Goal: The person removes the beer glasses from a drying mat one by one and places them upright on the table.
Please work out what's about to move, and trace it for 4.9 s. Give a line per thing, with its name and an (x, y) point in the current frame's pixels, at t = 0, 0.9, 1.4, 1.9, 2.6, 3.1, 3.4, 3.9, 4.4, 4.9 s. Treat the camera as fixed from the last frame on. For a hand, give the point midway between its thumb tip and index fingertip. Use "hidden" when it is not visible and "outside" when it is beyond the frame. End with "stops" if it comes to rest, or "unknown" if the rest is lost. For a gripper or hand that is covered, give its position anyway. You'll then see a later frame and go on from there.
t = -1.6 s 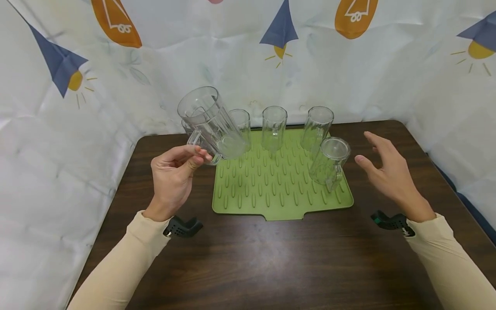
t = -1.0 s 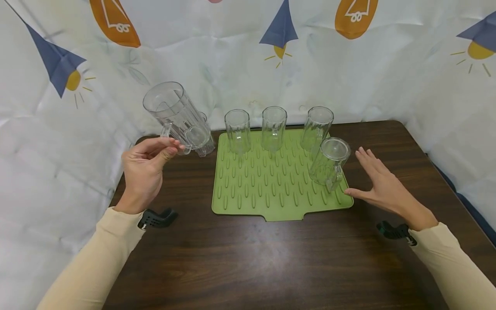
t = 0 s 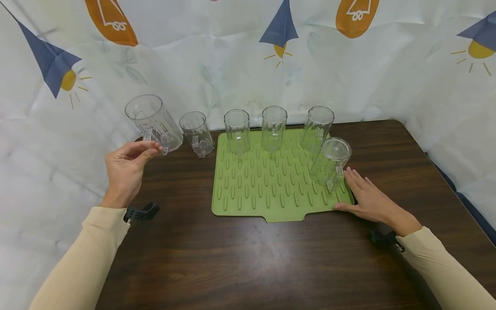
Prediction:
clear beer glass with handle: (155, 126) (164, 136) (170, 136) stops
left hand: (146, 147) (154, 151) (160, 150) (162, 151) (164, 152) (163, 152) (157, 151) (150, 149) (141, 144) (154, 139)

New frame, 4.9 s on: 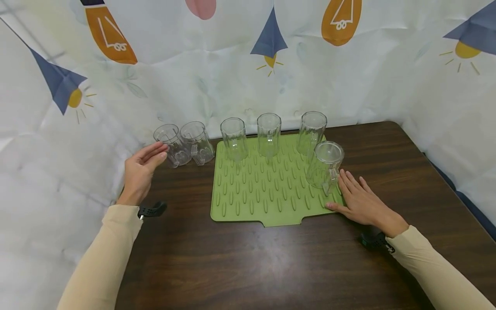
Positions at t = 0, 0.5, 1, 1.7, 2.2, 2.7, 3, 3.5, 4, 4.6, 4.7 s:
left hand: (154, 147) (176, 145) (201, 144) (232, 151) (253, 157) (273, 166) (282, 171) (295, 180) (309, 186) (322, 191) (322, 190)

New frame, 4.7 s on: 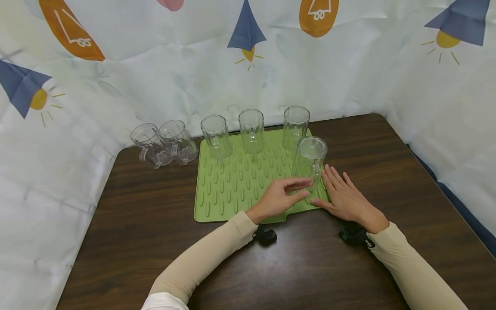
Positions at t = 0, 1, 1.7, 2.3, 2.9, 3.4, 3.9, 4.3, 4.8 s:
clear beer glass with handle: (309, 161) (308, 161) (300, 161) (284, 161) (274, 162) (257, 157) (247, 156) (243, 160) (240, 162)
left hand: (305, 188) (312, 184) (299, 181) (281, 183) (266, 186) (247, 182) (231, 183) (226, 184) (218, 189)

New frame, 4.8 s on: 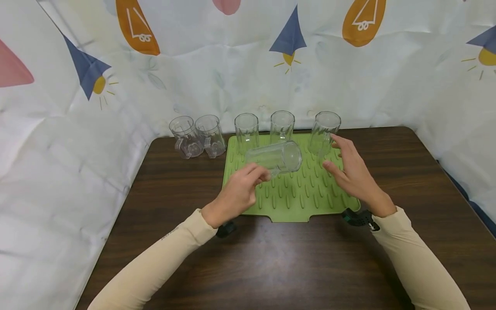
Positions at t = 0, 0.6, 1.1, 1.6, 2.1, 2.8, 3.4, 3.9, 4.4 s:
left hand: (251, 181) (255, 186) (256, 185) (256, 187) (258, 189) (268, 182) (257, 184) (249, 178) (247, 172)
right hand: (321, 147) (302, 146) (291, 150) (286, 155) (283, 158) (287, 158) (290, 156) (293, 152) (295, 151)

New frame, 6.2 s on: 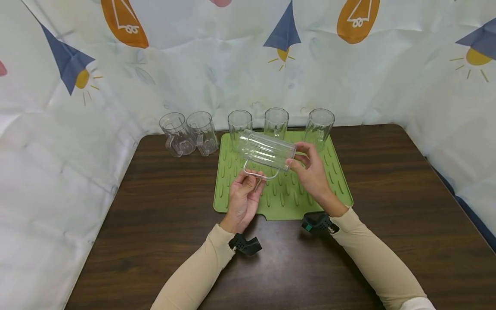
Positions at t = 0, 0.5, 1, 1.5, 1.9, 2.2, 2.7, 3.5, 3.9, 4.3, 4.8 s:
clear beer glass with handle: (267, 151) (265, 150) (264, 150) (258, 149) (254, 150) (250, 152) (247, 152) (234, 150) (226, 150) (215, 150) (201, 155)
left hand: (245, 173) (242, 173) (240, 170) (234, 168) (232, 168) (230, 168) (228, 168) (216, 167) (209, 167) (198, 167) (185, 171)
right hand: (284, 153) (292, 148) (303, 148) (311, 151) (318, 157) (323, 163) (328, 172) (328, 184) unknown

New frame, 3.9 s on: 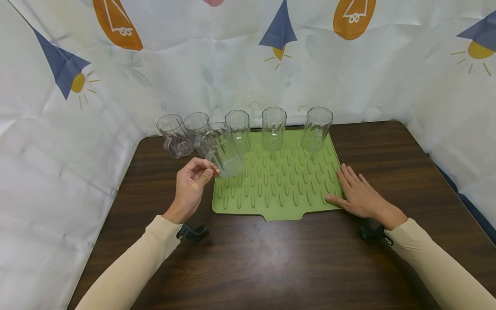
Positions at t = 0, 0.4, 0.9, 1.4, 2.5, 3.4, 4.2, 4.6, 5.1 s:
clear beer glass with handle: (222, 151) (211, 151) (198, 157) (178, 159) (153, 161) (148, 154) (148, 144) (151, 142) (151, 140)
left hand: (205, 169) (195, 169) (182, 173) (165, 178) (141, 179) (138, 170) (139, 159) (141, 154) (141, 154)

